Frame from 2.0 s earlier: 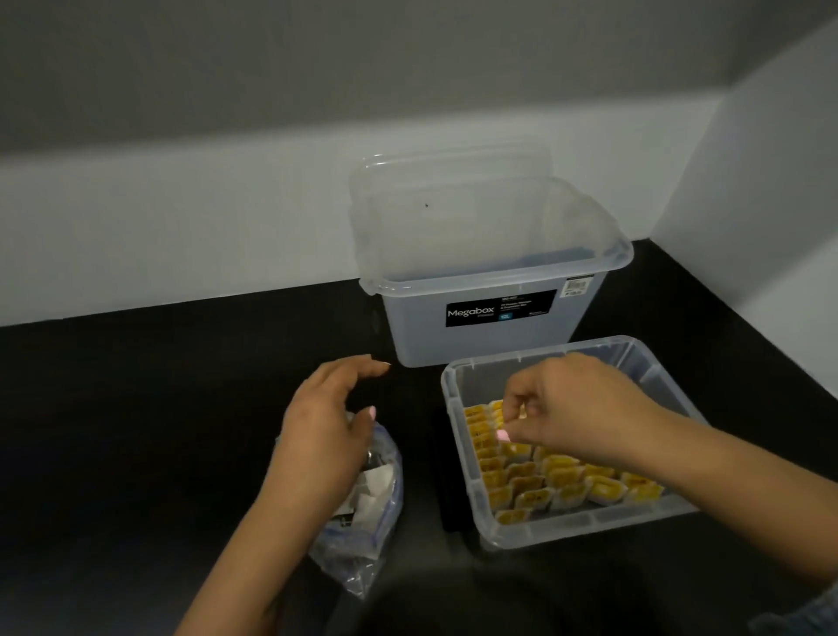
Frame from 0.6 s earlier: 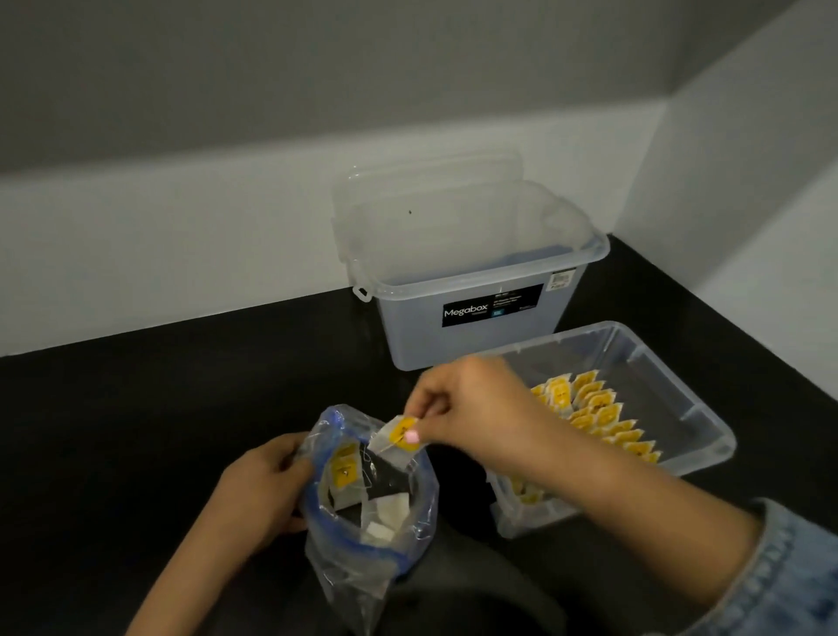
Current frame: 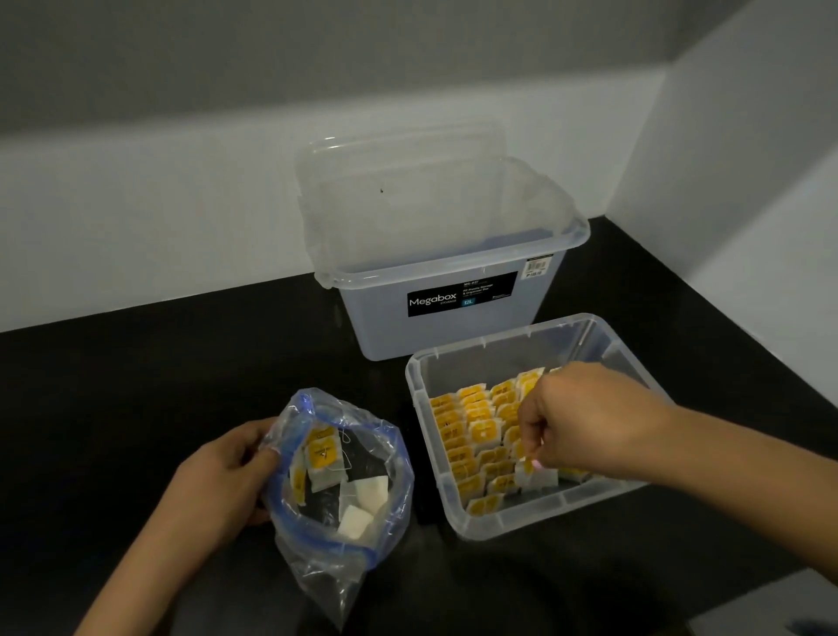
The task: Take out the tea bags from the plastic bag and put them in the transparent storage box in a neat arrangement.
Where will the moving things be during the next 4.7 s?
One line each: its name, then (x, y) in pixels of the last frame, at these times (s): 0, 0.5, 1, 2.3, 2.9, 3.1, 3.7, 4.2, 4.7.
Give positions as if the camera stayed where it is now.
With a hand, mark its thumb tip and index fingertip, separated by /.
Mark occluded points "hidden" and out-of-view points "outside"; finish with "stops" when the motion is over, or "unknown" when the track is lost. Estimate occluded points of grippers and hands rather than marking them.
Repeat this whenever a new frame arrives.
clear plastic zip bag with blue seal: (338, 496) (348, 494) (350, 493) (324, 532) (322, 531) (321, 530) (327, 529) (314, 539) (312, 533)
white tea bag with yellow tag: (536, 473) (519, 488) (512, 491) hidden hidden hidden hidden hidden hidden
white tea bag with yellow tag: hidden hidden hidden hidden hidden (327, 539) (328, 498) (303, 410) (289, 418)
left hand: (281, 443)/(296, 420) (295, 448)/(309, 425) (298, 446)/(312, 422) (291, 479)/(309, 441) (288, 472)/(303, 439) (287, 472)/(300, 442) (284, 469)/(298, 440) (270, 424)/(277, 407) (303, 407)/(327, 376)
right hand: (523, 445)/(517, 449) (518, 456)/(513, 465) (508, 460)/(502, 468) (345, 536)/(338, 502) (325, 514)/(334, 500) (314, 506)/(315, 492) (313, 478)/(316, 464) (315, 403)/(322, 397) (315, 426)/(322, 426)

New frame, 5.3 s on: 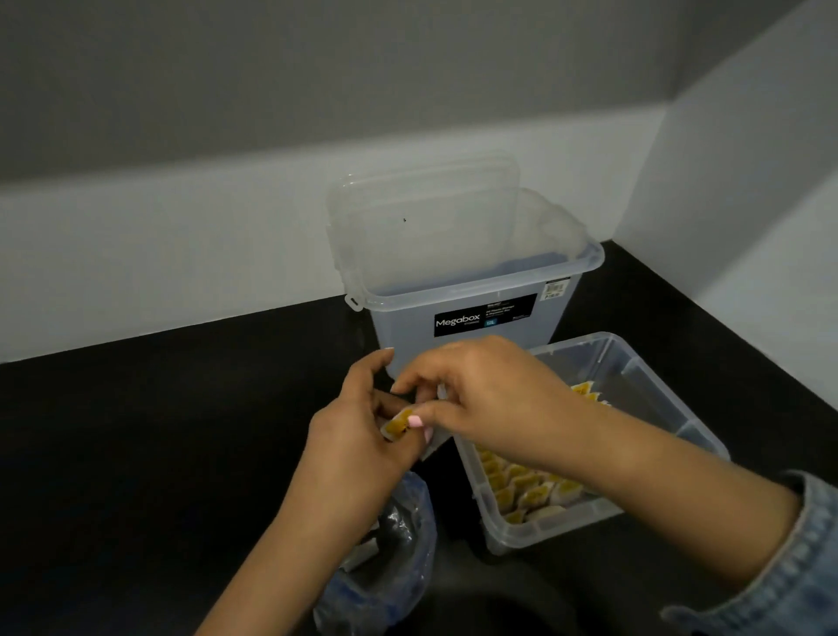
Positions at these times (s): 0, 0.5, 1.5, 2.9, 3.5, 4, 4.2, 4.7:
clear plastic zip bag with blue seal: (382, 553) (382, 553) (382, 553) (382, 553) (382, 553) (376, 540) (356, 555) (345, 560)
white tea bag with yellow tag: (409, 426) (542, 422) (581, 489) hidden hidden hidden hidden hidden
white tea bag with yellow tag: hidden hidden hidden hidden hidden (363, 554) (363, 554) (361, 525)
left hand: (439, 421)/(398, 335) (541, 443)/(520, 347) (508, 493)/(475, 373) (513, 492)/(483, 383) (495, 471)/(477, 376) (359, 504)/(299, 433) (350, 519)/(310, 441) (339, 482)/(325, 420)
right hand: (396, 411)/(381, 391) (535, 406)/(533, 408) (575, 466)/(577, 472) (542, 468)/(554, 500) (536, 459)/(537, 460) (394, 479)/(382, 483) (380, 555)/(366, 525) (357, 511)/(348, 485)

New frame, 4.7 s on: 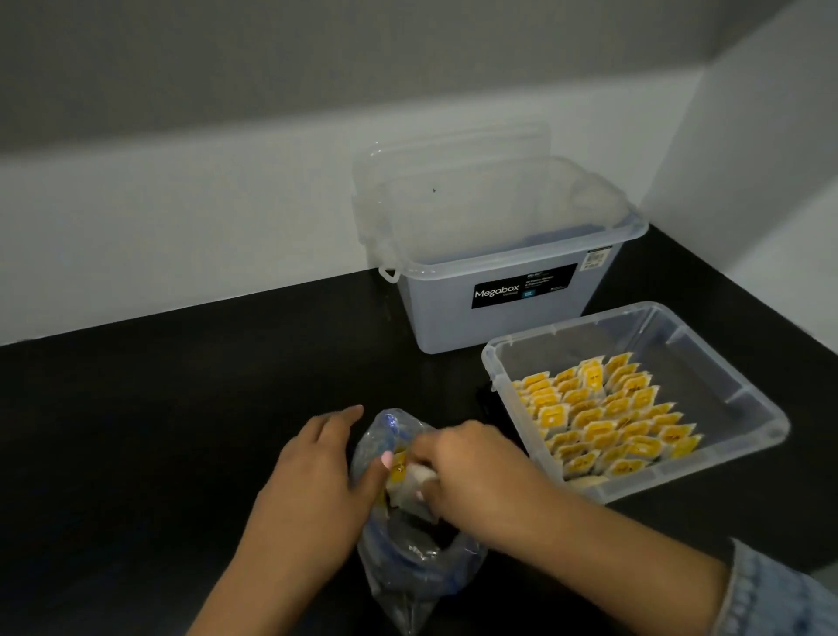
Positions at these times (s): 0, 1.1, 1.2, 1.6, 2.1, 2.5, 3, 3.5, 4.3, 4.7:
clear plastic zip bag with blue seal: (412, 522) (432, 443) (432, 443) (432, 443) (432, 443) (432, 443) (432, 443) (432, 443) (432, 443) (415, 528)
white tea bag with yellow tag: (415, 490) (638, 361) (665, 376) (709, 423) (677, 440) (684, 427) (662, 444) (663, 452) hidden hidden
left hand: (394, 448)/(372, 387) (624, 381)/(638, 361) (640, 402)/(641, 359) (618, 439)/(613, 433) (621, 439)/(605, 434) (624, 448)/(606, 434) (610, 439)/(597, 431) (614, 440)/(599, 433) (425, 386)/(436, 348) (400, 485)/(355, 403)
right hand: (410, 476)/(398, 452) (643, 352)/(654, 347) (666, 365)/(670, 361) (693, 399)/(691, 403) (669, 415)/(660, 416) (685, 405)/(672, 405) (654, 413)/(641, 409) (650, 428)/(642, 425) (550, 412)/(554, 403) (417, 488)/(400, 482)

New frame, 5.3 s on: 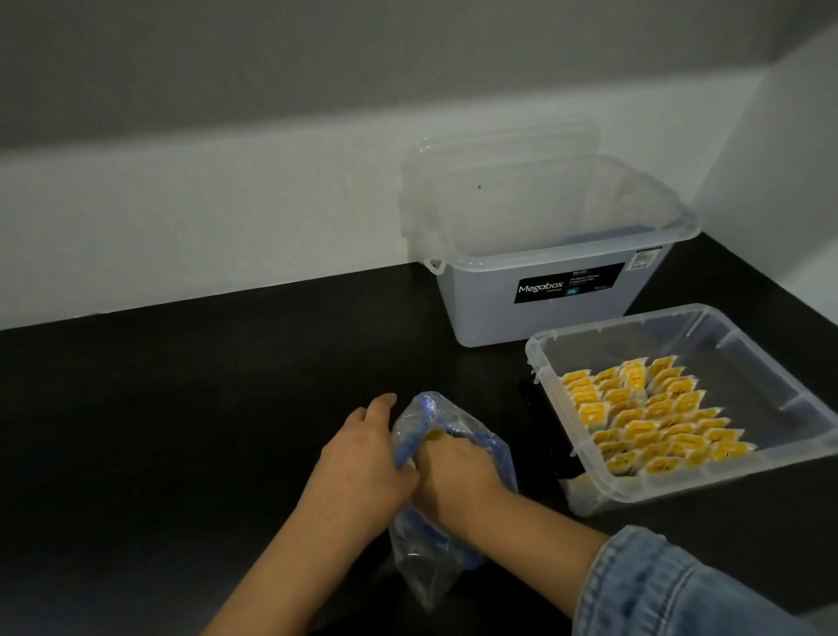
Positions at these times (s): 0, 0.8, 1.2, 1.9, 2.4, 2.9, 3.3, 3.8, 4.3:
clear plastic zip bag with blue seal: (443, 498) (482, 434) (482, 434) (482, 434) (482, 434) (482, 434) (440, 492) (432, 511) (430, 507)
white tea bag with yellow tag: hidden (531, 361) (609, 371) (615, 479) (605, 484) hidden hidden hidden hidden
left hand: (415, 461)/(395, 381) (529, 390)/(538, 354) (614, 390)/(621, 369) (590, 410)/(597, 368) (589, 412)/(594, 370) (429, 408)/(422, 350) (416, 443)/(411, 396) (417, 451)/(417, 399) (408, 441)/(406, 392)
right hand: (419, 476)/(426, 459) (544, 362)/(552, 383) (614, 369)/(619, 366) (605, 464)/(590, 456) (594, 460)/(583, 453) (574, 410)/(574, 398) (448, 488)/(442, 481) (432, 490)/(398, 463) (426, 482)/(419, 471)

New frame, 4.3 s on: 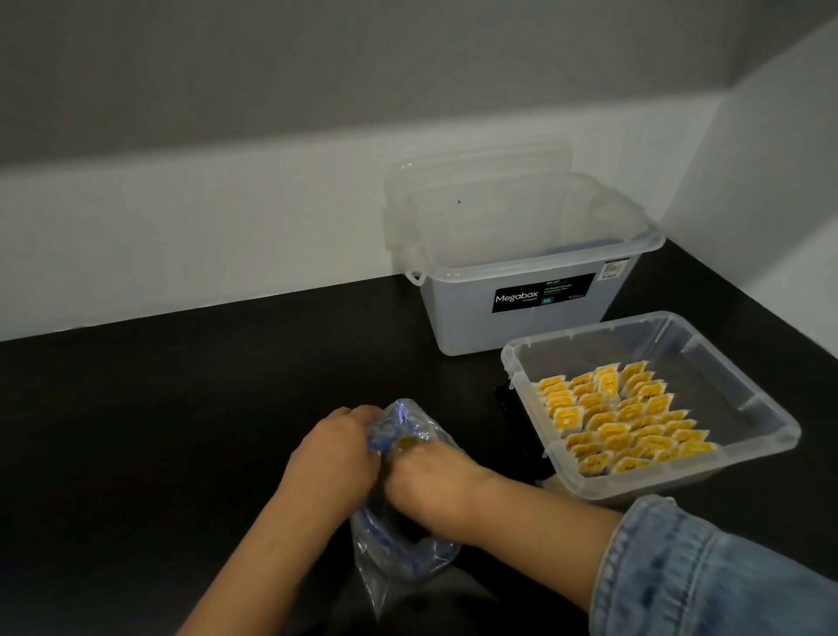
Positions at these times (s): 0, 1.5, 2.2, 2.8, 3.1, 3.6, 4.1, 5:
clear plastic zip bag with blue seal: (406, 507) (434, 416) stops
white tea bag with yellow tag: hidden (575, 321) (687, 350) (690, 390) (672, 447) (664, 456) (635, 466) hidden
left hand: (386, 445)/(385, 398) (571, 342)/(557, 334) (604, 451)/(644, 449) (602, 474)/(603, 462) (599, 447)/(608, 448) (611, 462)/(611, 462) (587, 438)/(592, 418) (498, 349)/(512, 322)
right hand: (404, 485)/(398, 475) (581, 314)/(571, 308) (693, 348)/(689, 339) (688, 385)/(680, 378) (662, 433)/(647, 434) (654, 431)/(643, 433) (630, 443)/(615, 443) (596, 432)/(581, 422)

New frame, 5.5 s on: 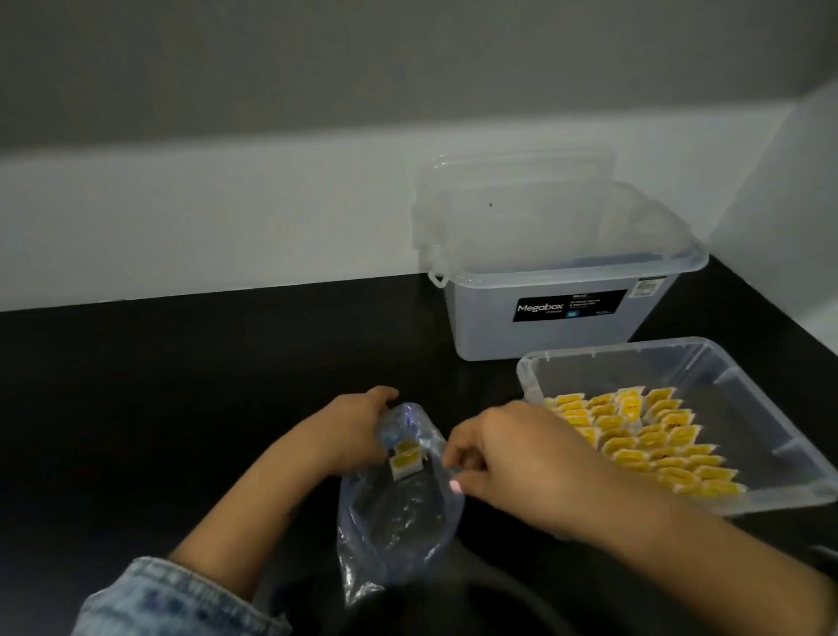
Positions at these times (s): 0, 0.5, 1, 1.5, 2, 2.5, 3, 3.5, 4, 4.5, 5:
clear plastic zip bag with blue seal: (397, 501) (364, 511) (371, 501) (366, 474) (365, 441) stops
small stack of yellow-tagged tea bags: (407, 460) (389, 454) (382, 466) (400, 443) (481, 405) (556, 385) (579, 362) (584, 365) (589, 367) stops
white tea bag with yellow tag: hidden hidden hidden hidden (496, 393) (609, 383) (730, 442) (700, 489) (694, 481) (698, 484) (691, 502)
left hand: (398, 460)/(406, 387) (383, 438)/(386, 404) (390, 437)/(392, 406) (368, 392)/(373, 342) (492, 415)/(518, 390) (593, 407)/(605, 378) (620, 369)/(620, 343) (628, 372)/(624, 344) (633, 384)/(628, 353) (636, 383)/(629, 350) (621, 393)/(626, 351)
right hand: (440, 475)/(431, 458) (397, 494)/(395, 472) (401, 474)/(406, 472) (406, 429)/(407, 421) (478, 395)/(478, 376) (597, 364)/(598, 355) (701, 413)/(684, 415) (684, 459)/(690, 473) (675, 444)/(678, 454) (671, 450)/(694, 463) (680, 478)/(673, 470)

